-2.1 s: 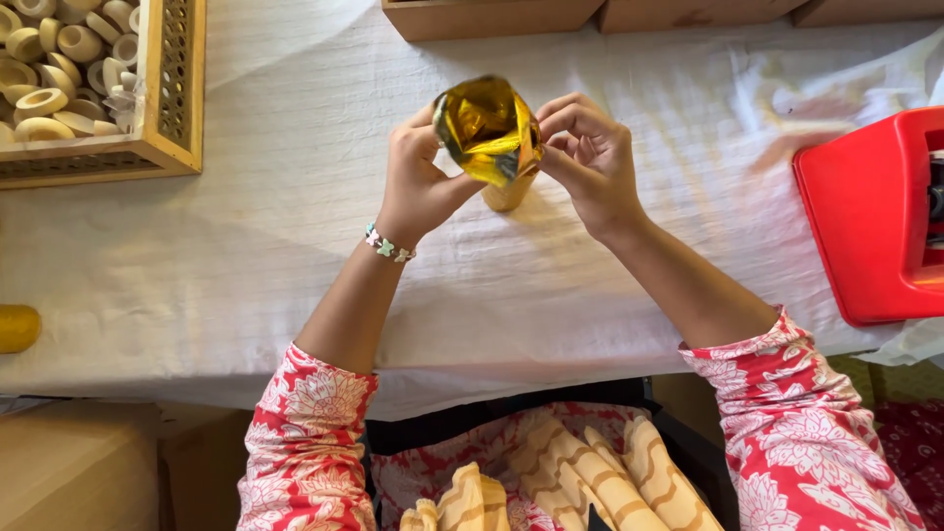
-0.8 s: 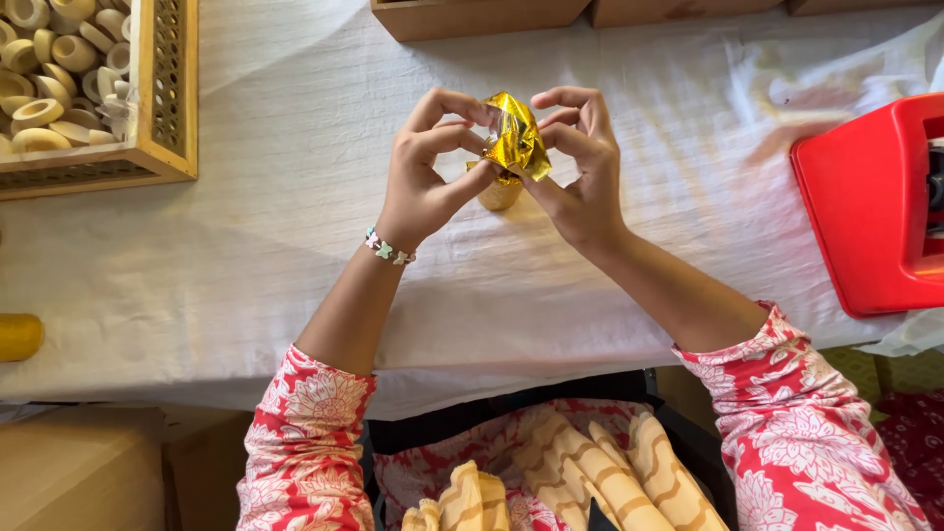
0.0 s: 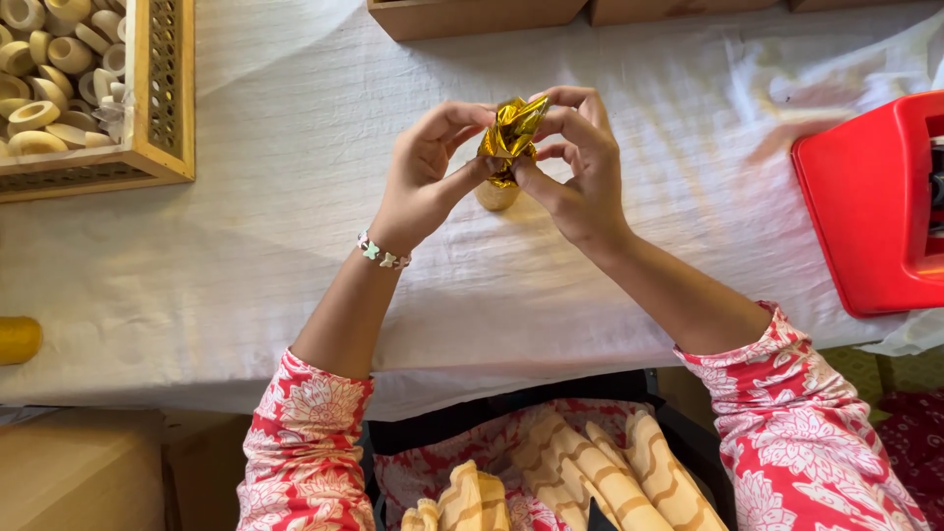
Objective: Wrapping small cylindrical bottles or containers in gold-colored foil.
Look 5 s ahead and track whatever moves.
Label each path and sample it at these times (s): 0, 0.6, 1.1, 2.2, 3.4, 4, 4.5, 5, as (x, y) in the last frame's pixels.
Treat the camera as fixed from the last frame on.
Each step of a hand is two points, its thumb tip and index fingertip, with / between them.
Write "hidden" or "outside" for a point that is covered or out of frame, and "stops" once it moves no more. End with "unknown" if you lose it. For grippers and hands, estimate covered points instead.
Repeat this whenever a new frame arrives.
left hand: (494, 163)/(494, 128) (486, 171)/(495, 145) (500, 160)/(493, 153) (480, 167)/(496, 146) (479, 164)/(494, 160) (481, 161)/(493, 153) (153, 71)/(69, 88) (112, 104)/(16, 54)
right hand: (516, 164)/(521, 136) (517, 170)/(526, 158) (507, 188)/(519, 174) (482, 211)/(501, 175) (478, 179)/(510, 166) (482, 178)/(528, 160) (469, 198)/(514, 166) (473, 199)/(515, 163)

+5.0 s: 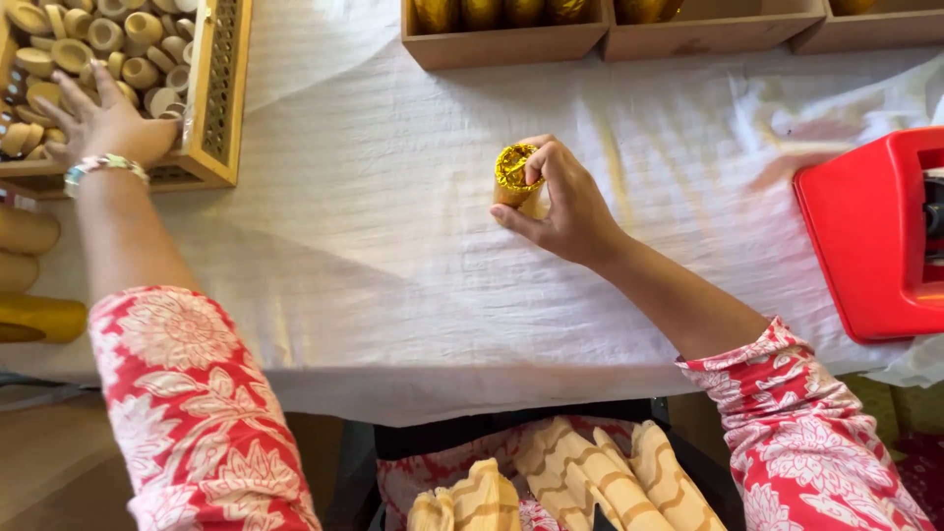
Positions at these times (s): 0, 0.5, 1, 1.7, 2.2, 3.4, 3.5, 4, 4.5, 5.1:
gold foil-wrapped cylinder: (513, 180) (524, 181) (525, 181) (524, 177) (528, 181) (534, 187) (531, 190) stops
round wooden cap: hidden hidden hidden hidden (513, 136) (532, 167) stops
left hand: (175, 113)/(99, 67) (158, 129)/(124, 97) (116, 92)/(69, 60) (38, 55)/(24, 65) (513, 139)/(506, 130) (529, 182)/(521, 147) (529, 183)/(519, 153) (536, 183)/(522, 161) (524, 178)/(530, 138) (530, 182)/(545, 150)
right hand: (494, 210)/(535, 178) (501, 211)/(540, 179) (501, 210)/(540, 181) (499, 208)/(539, 179) (506, 208)/(543, 166) (511, 209)/(536, 125) (522, 207)/(538, 120) (555, 162)/(514, 149) (552, 163)/(518, 150) (546, 178)/(515, 153)

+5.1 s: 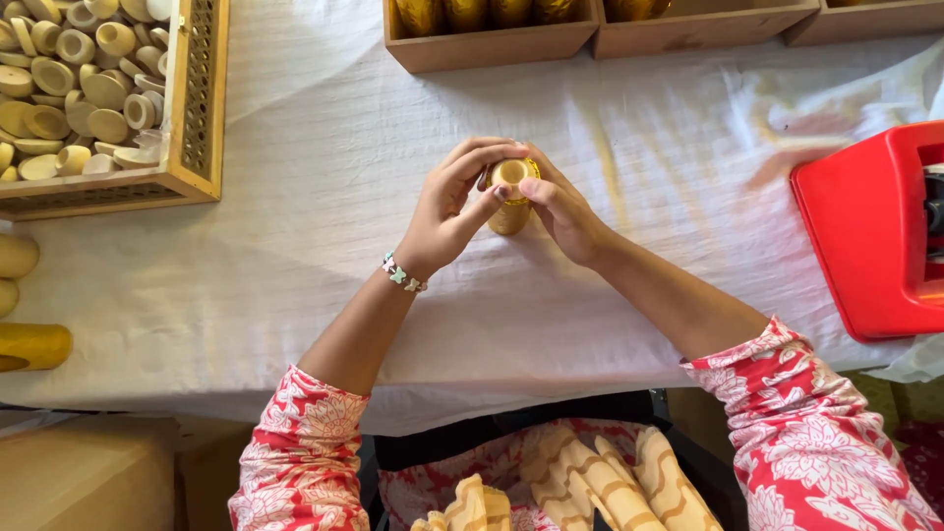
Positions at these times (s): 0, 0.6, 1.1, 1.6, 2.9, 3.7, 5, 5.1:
left hand: (508, 188)/(523, 154) (509, 190)/(524, 155) (507, 189)/(524, 157) (495, 187)/(520, 158) (535, 221)/(520, 178) (504, 236)/(507, 175) (509, 236)/(500, 184) (509, 236)/(500, 185)
right hand: (526, 182)/(493, 157) (532, 169)/(491, 157) (526, 169)/(491, 146) (551, 171)/(501, 155) (506, 193)/(511, 184) (486, 235)/(523, 122) (531, 200)/(501, 158) (523, 194)/(502, 172)

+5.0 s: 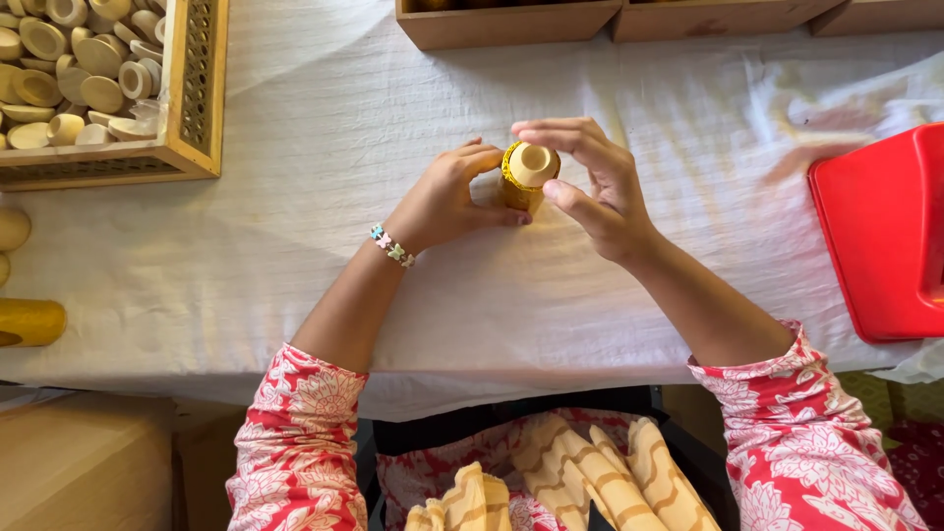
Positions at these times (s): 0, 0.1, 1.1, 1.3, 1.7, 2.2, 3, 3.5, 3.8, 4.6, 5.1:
gold foil-wrapped cylinder: (525, 184) (524, 188) (522, 189) (520, 189) (519, 190) (521, 187) (522, 189) (528, 192) (524, 191) (528, 179) outside
left hand: (524, 225)/(516, 170) (524, 225)/(517, 171) (526, 227)/(522, 170) (526, 226)/(521, 167) (524, 226)/(519, 174) (522, 224)/(517, 174) (512, 252)/(514, 118) (531, 278)/(548, 159) (537, 267)/(545, 162) (509, 203)/(496, 92) (508, 187)/(498, 101)
right hand: (553, 187)/(523, 142) (544, 181)/(522, 157) (538, 177)/(522, 163) (533, 176)/(522, 162) (523, 185)/(522, 162) (516, 182)/(523, 165) (520, 233)/(526, 126) (518, 226)/(522, 172) (515, 225)/(519, 129) (523, 203)/(541, 148) outside

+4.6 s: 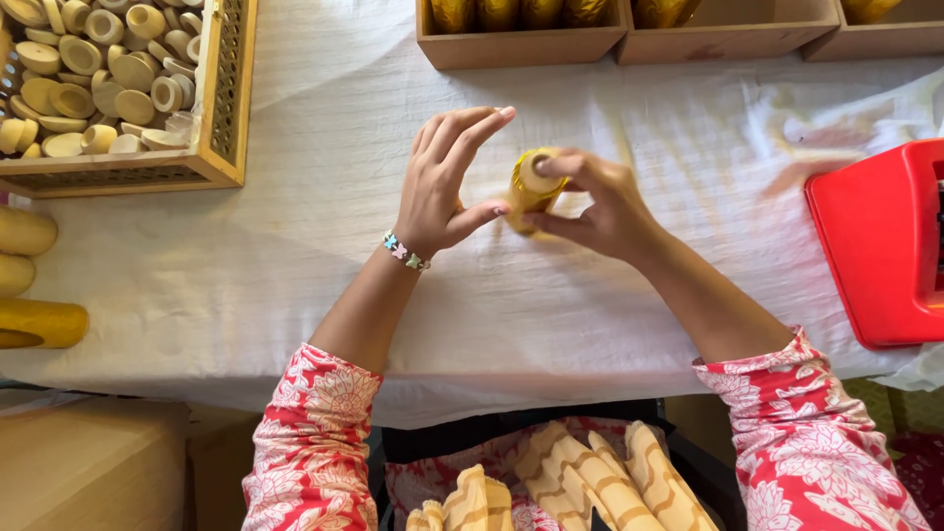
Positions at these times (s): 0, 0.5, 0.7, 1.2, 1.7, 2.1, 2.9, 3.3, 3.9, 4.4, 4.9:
gold foil-wrapped cylinder: (534, 192) outside (729, 3) (714, 5) (714, 5) (707, 4) outside outside outside stops
round wooden cap: (543, 168) hidden hidden hidden hidden hidden hidden hidden outside stops
left hand: (516, 213)/(504, 111) (515, 198)/(506, 118) (515, 191)/(505, 119) (509, 190)/(510, 129) (509, 182)/(511, 130) (511, 184)/(515, 135) (514, 181)/(517, 138) (505, 164)/(512, 134) (493, 146)/(501, 132) (492, 145)/(500, 145) (492, 145)/(500, 147)
right hand: (529, 215)/(546, 162) outside (726, 8)/outside (684, 21)/outside (682, 7)/outside (684, 11)/outside (693, 10)/outside (638, 13)/outside (449, 314)/(494, 305) stops

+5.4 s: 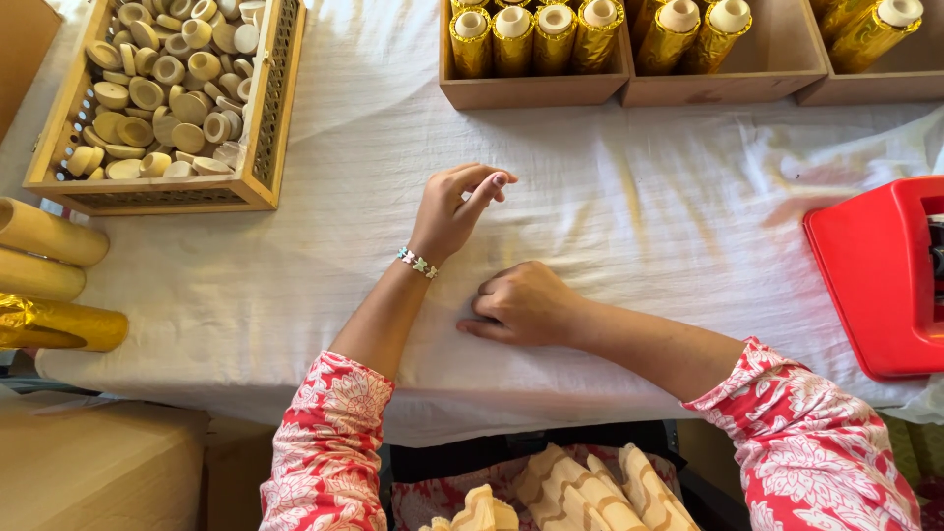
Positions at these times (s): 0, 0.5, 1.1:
left hand: (503, 176)/(510, 181) (429, 193)/(451, 218) (532, 226)/(535, 191)
right hand: (464, 331)/(503, 322) (540, 275)/(537, 293) (472, 297)/(483, 223)

